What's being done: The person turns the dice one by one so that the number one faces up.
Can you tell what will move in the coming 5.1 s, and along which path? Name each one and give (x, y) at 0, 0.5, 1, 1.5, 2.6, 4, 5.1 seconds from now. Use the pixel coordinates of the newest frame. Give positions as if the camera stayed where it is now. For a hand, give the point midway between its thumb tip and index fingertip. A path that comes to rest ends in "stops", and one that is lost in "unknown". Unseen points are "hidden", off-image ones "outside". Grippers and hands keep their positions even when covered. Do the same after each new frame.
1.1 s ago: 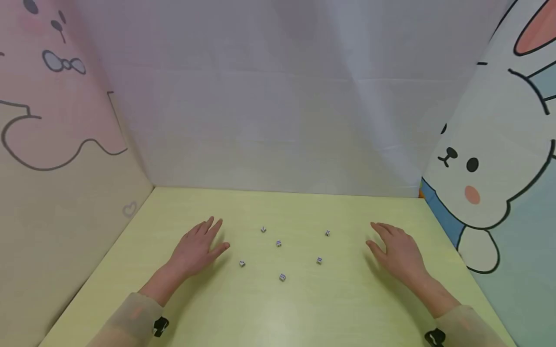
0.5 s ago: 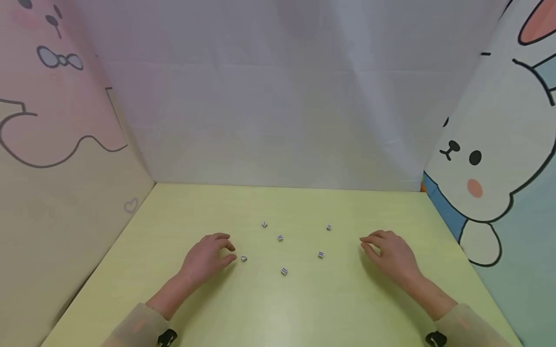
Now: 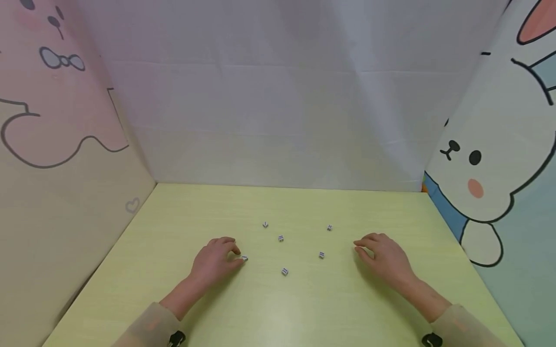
right hand: (354, 247) (355, 249) (355, 250) (353, 245) (334, 227) (329, 229) (330, 229)

